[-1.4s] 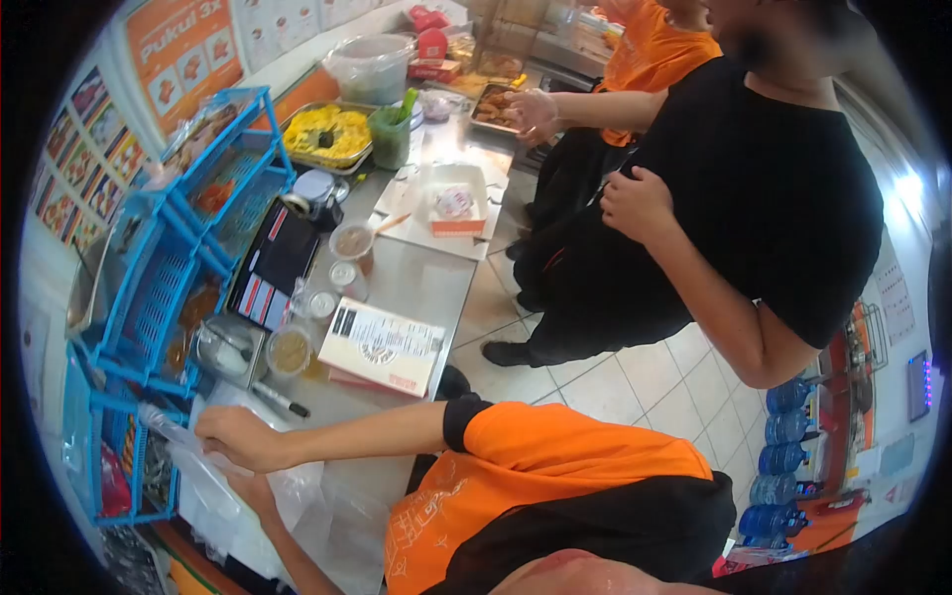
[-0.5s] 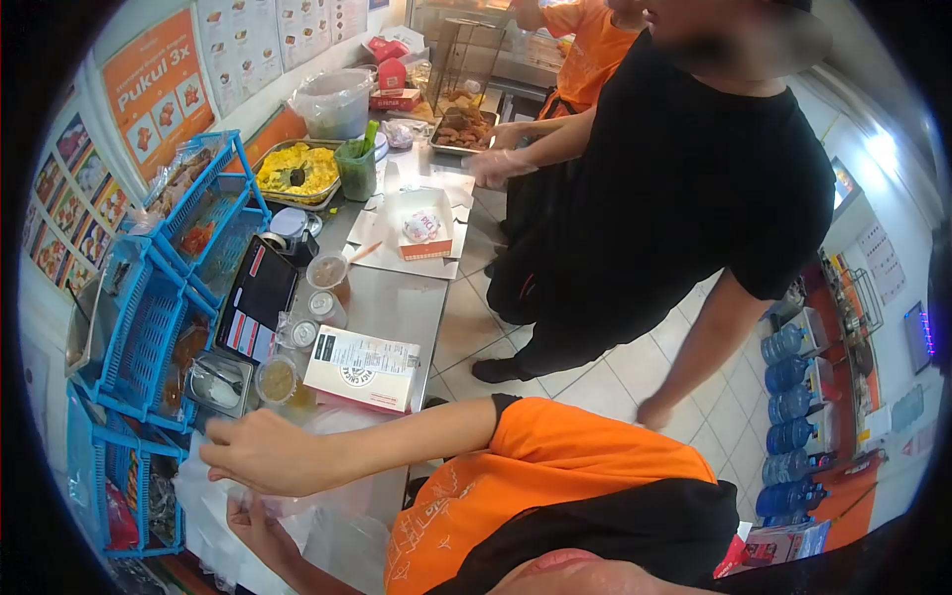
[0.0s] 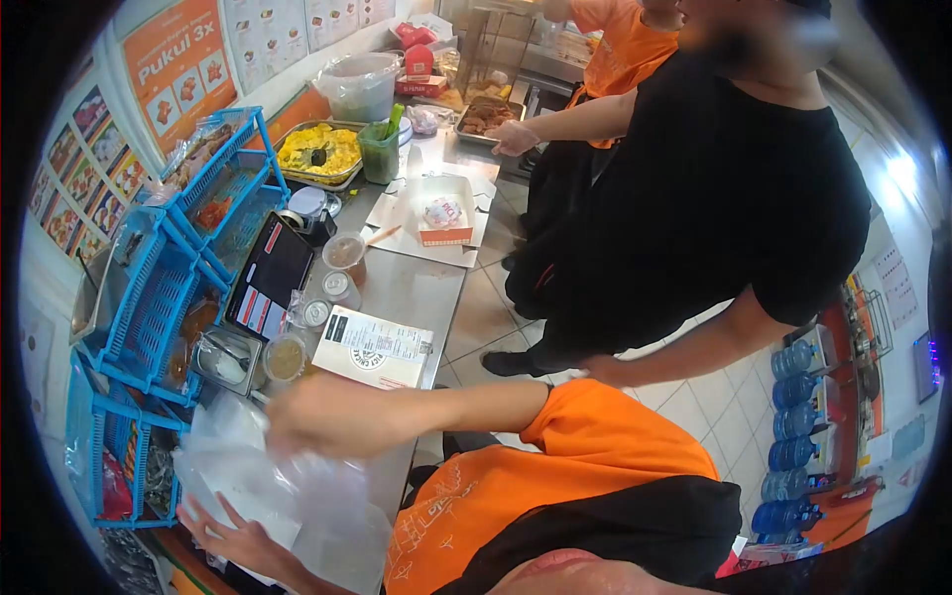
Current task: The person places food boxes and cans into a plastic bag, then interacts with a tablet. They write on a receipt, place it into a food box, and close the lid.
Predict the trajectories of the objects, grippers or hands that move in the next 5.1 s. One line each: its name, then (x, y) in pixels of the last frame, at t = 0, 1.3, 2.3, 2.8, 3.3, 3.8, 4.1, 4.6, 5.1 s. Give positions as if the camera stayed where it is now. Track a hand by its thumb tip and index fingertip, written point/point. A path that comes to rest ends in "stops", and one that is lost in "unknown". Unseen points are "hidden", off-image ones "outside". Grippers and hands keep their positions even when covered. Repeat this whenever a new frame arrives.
clear plastic carrier bag: (305, 483) (305, 498) (326, 528) (363, 521) (358, 496) (344, 453) (336, 437) (365, 435) (339, 454)
left hand: (227, 500)/(204, 497) (286, 489)/(277, 476) (254, 583)/(226, 581) (300, 530)/(274, 498) (339, 551)/(312, 544) (300, 527)/(276, 531) (331, 502)/(307, 485) (349, 480)/(335, 468) (310, 495)/(304, 485)
right hand: (289, 451)/(278, 442) (292, 484)/(287, 465) (368, 496)/(358, 449) (347, 503)/(324, 474) (365, 415)/(349, 402) (359, 383)/(342, 350) (355, 374)/(321, 301) (401, 403)/(415, 334) (424, 397)/(417, 327)

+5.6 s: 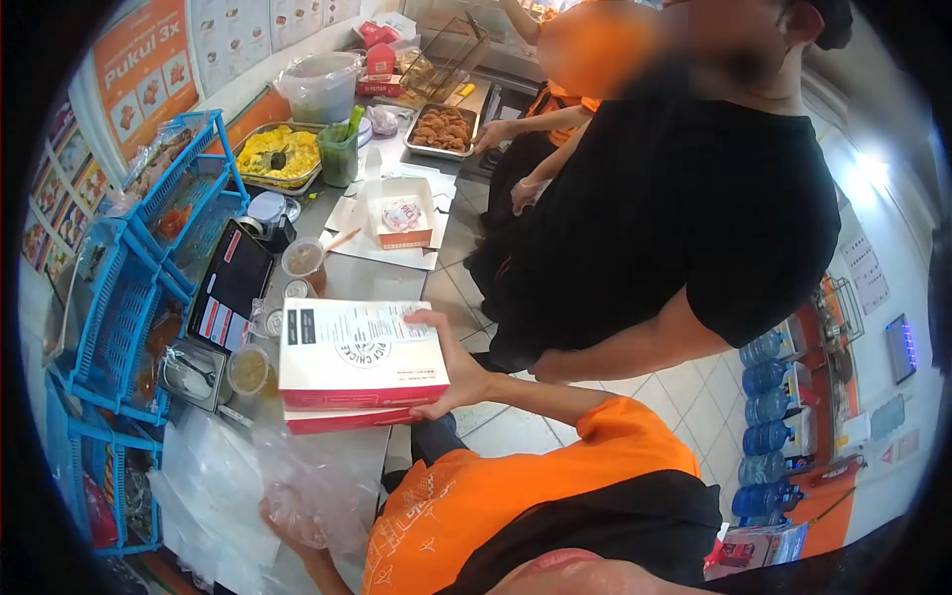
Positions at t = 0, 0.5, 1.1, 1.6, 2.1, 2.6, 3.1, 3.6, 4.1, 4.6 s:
stack of two red and white food boxes: (361, 361) (305, 339) (266, 372) (341, 465) (321, 470) (327, 474) (333, 486) stops
clear plastic carrier bag: (320, 476) (376, 451) (379, 463) (338, 499) (338, 483) (332, 466) (344, 475) (326, 471) stops
left hand: (298, 492)/(269, 476) (364, 507)/(329, 465) (357, 469)/(337, 441) (303, 536)/(261, 478) (326, 464)/(251, 434) (219, 543)/(193, 495) (256, 577)/(185, 511) (168, 519)/(153, 516) (176, 484)/(165, 481) (214, 535)/(176, 493)
right hand: (413, 409)/(408, 316) (366, 419)/(369, 274) (331, 455)/(316, 315) (389, 483)/(352, 429) (397, 468)/(340, 430) (380, 391)/(373, 393) (218, 403)/(206, 418) (170, 490)/(168, 492) (155, 428)/(143, 415) (201, 444)/(193, 437)

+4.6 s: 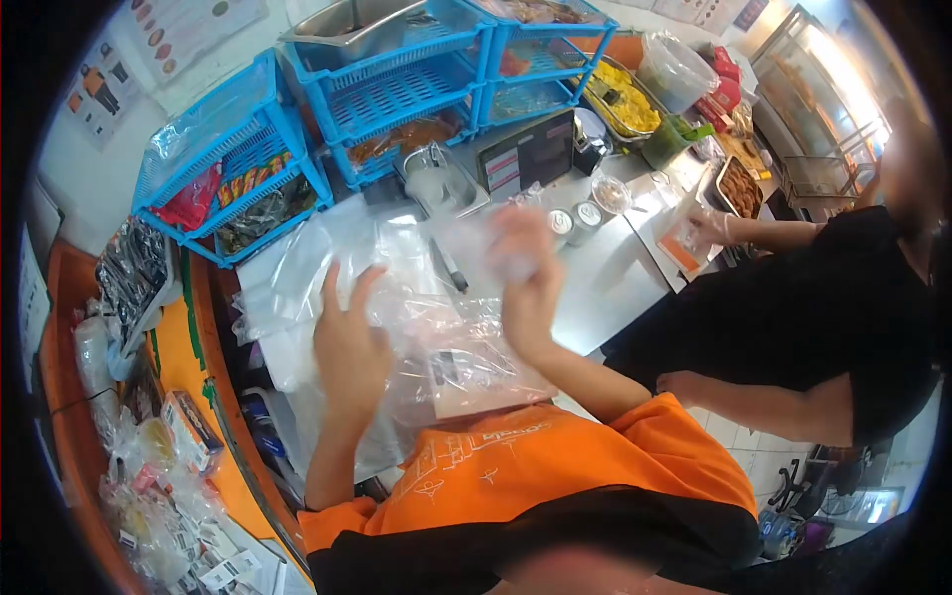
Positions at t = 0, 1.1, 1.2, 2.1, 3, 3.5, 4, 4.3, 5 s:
stack of two red and white food boxes: (483, 372) (491, 393) (488, 384) (485, 360) (485, 360) hidden hidden hidden hidden
clear plastic carrier bag: (476, 354) (486, 386) (484, 377) (491, 356) (491, 356) hidden hidden hidden hidden
bagged red Si Paman food box: hidden hidden hidden hidden (132, 470) (132, 470) (145, 463) (156, 459) (166, 466)
bagged cream food box with receipt: hidden hidden hidden hidden (185, 502) (173, 493) (170, 481) stops
bagged cup of yellow drink: hidden hidden hidden hidden (156, 445) (156, 445) (146, 422) (140, 389) (123, 417)
left hand: (362, 330)/(372, 266) (356, 411)/(348, 380) (403, 422)/(368, 364) (363, 369)/(342, 338) (202, 458)/(185, 452) (170, 466)/(155, 462) (151, 473)/(145, 493) (163, 509)/(163, 515) (169, 474)/(153, 478)
right hand: (478, 262)/(484, 250) (680, 389)/(655, 361) (669, 379)/(651, 334) (608, 353)/(539, 275) (303, 386)/(290, 359) (168, 435)/(147, 417) (143, 419)/(140, 406) (140, 384)/(135, 382) (161, 462)/(145, 453)

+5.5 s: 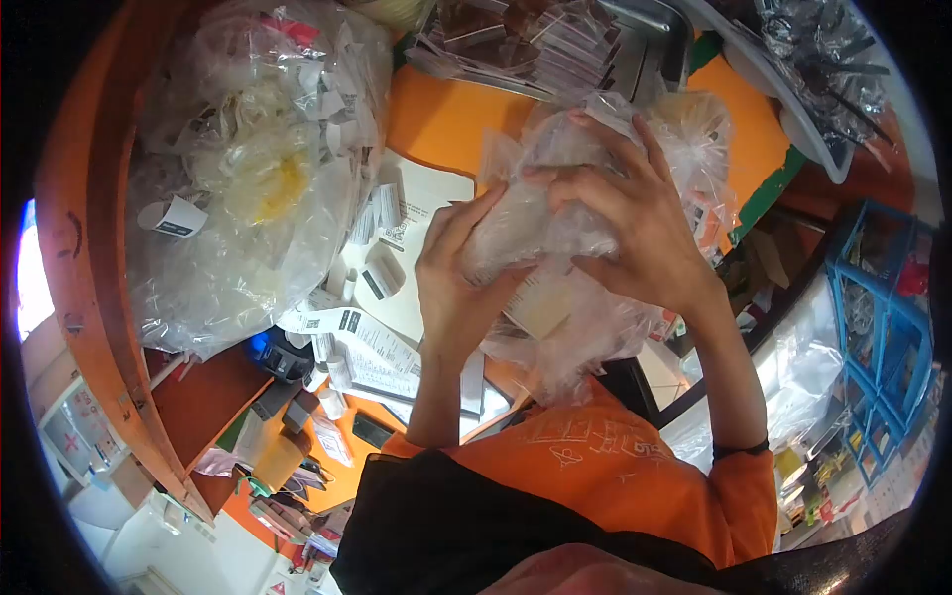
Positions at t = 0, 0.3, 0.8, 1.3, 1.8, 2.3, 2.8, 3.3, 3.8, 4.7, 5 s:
bagged red Si Paman food box: (547, 216) (557, 227) (555, 221) (578, 198) (589, 163) (593, 169) (595, 161) (564, 129) (605, 107) stops
bagged cream food box with receipt: (553, 305) (553, 305) (553, 305) (553, 305) (553, 305) (553, 305) (553, 305) (545, 298) (538, 308) (540, 254) (538, 242)
left hand: (519, 250)/(499, 204) (495, 236)/(491, 222) (524, 256)/(506, 214) (527, 230)/(505, 207) (554, 273)/(568, 234) (560, 277)/(560, 236) (540, 256)/(541, 221) (552, 328)/(512, 291) (535, 337)/(541, 320) (489, 262)/(527, 256) (485, 246)/(531, 236)
right hand: (582, 252)/(555, 196) (582, 237)/(548, 171) (577, 243)/(552, 155) (609, 256)/(579, 171) (606, 279)/(594, 236) (609, 284)/(587, 242) (608, 275)/(585, 240) (621, 136)/(641, 104) (602, 296)/(592, 273) (606, 330)/(579, 311) (607, 327)/(580, 307)

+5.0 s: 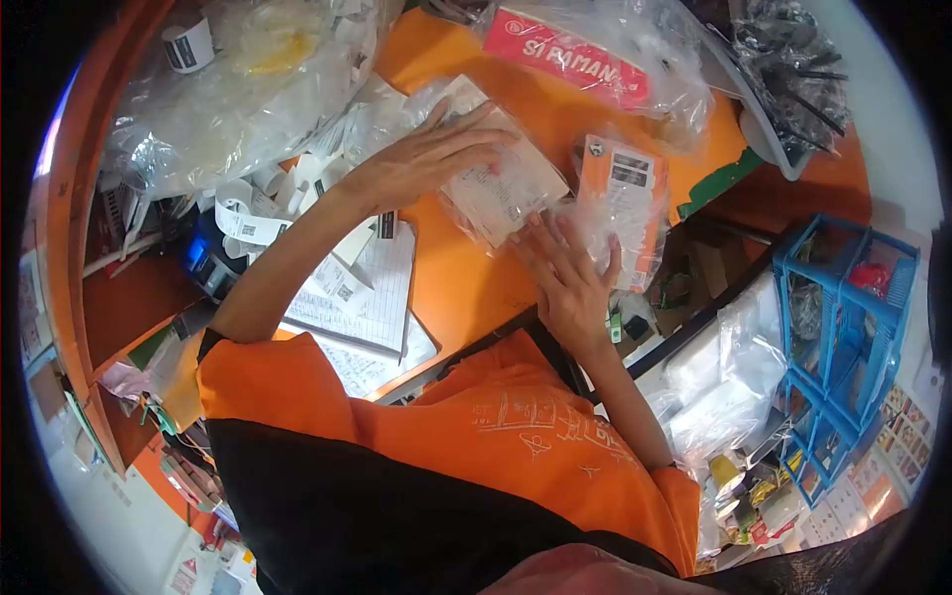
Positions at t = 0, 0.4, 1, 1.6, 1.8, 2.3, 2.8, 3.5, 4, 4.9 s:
clear plastic bag: hidden hidden hidden (741, 496) (746, 480) (745, 444) (756, 512) (808, 484) (779, 544) (695, 554)
bagged cream food box with receipt: (491, 167) (509, 192) (521, 198) stops
left hand: (439, 163)/(486, 156) (458, 209)/(524, 161) (685, 450)/(691, 462) (732, 484)/(756, 485) (729, 439)/(749, 432) (717, 415)/(715, 409) (785, 474)/(792, 462) (766, 447)/(793, 437) (760, 515)/(773, 495) (713, 533)/(718, 520)
right hand: (547, 265)/(522, 235) (694, 396)/(705, 372) (704, 438)/(709, 436) (755, 467)/(760, 464) (774, 476)/(778, 471) (725, 423)/(730, 414) (779, 481)/(789, 481) (835, 497)/(836, 486) (793, 564)/(797, 563) (700, 553)/(700, 545)

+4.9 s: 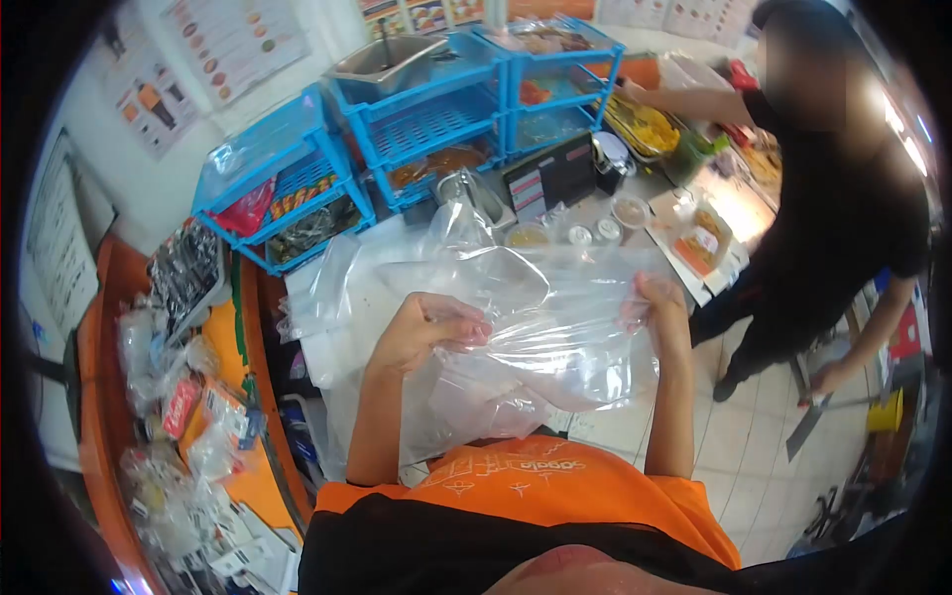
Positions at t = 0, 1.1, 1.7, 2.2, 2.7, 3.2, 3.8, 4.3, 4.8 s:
clear plastic bag: (550, 324) (591, 275) (662, 283) stops
silver drink can: (607, 232) (605, 238) (694, 259) (671, 266) (668, 257) stops
silver drink can with pale label: (579, 238) (579, 238) (579, 238) (579, 238) (576, 242) (636, 216) (640, 249) (654, 258) (660, 282)
left hand: (470, 312)/(478, 298) (526, 324)/(487, 305) (688, 260)/(662, 234) (659, 269)/(652, 239) (599, 326)/(593, 294) (612, 250)/(588, 222) (641, 246)/(631, 220) (647, 246)/(661, 235) (658, 261)/(669, 256)
right hand: (634, 277)/(627, 277) (591, 260)/(608, 229) (688, 288)/(690, 232) (661, 284)/(666, 243) (582, 251)/(586, 213) (644, 218)/(625, 189) (645, 265)/(642, 223) (659, 260)/(647, 232) (671, 280)/(654, 265)

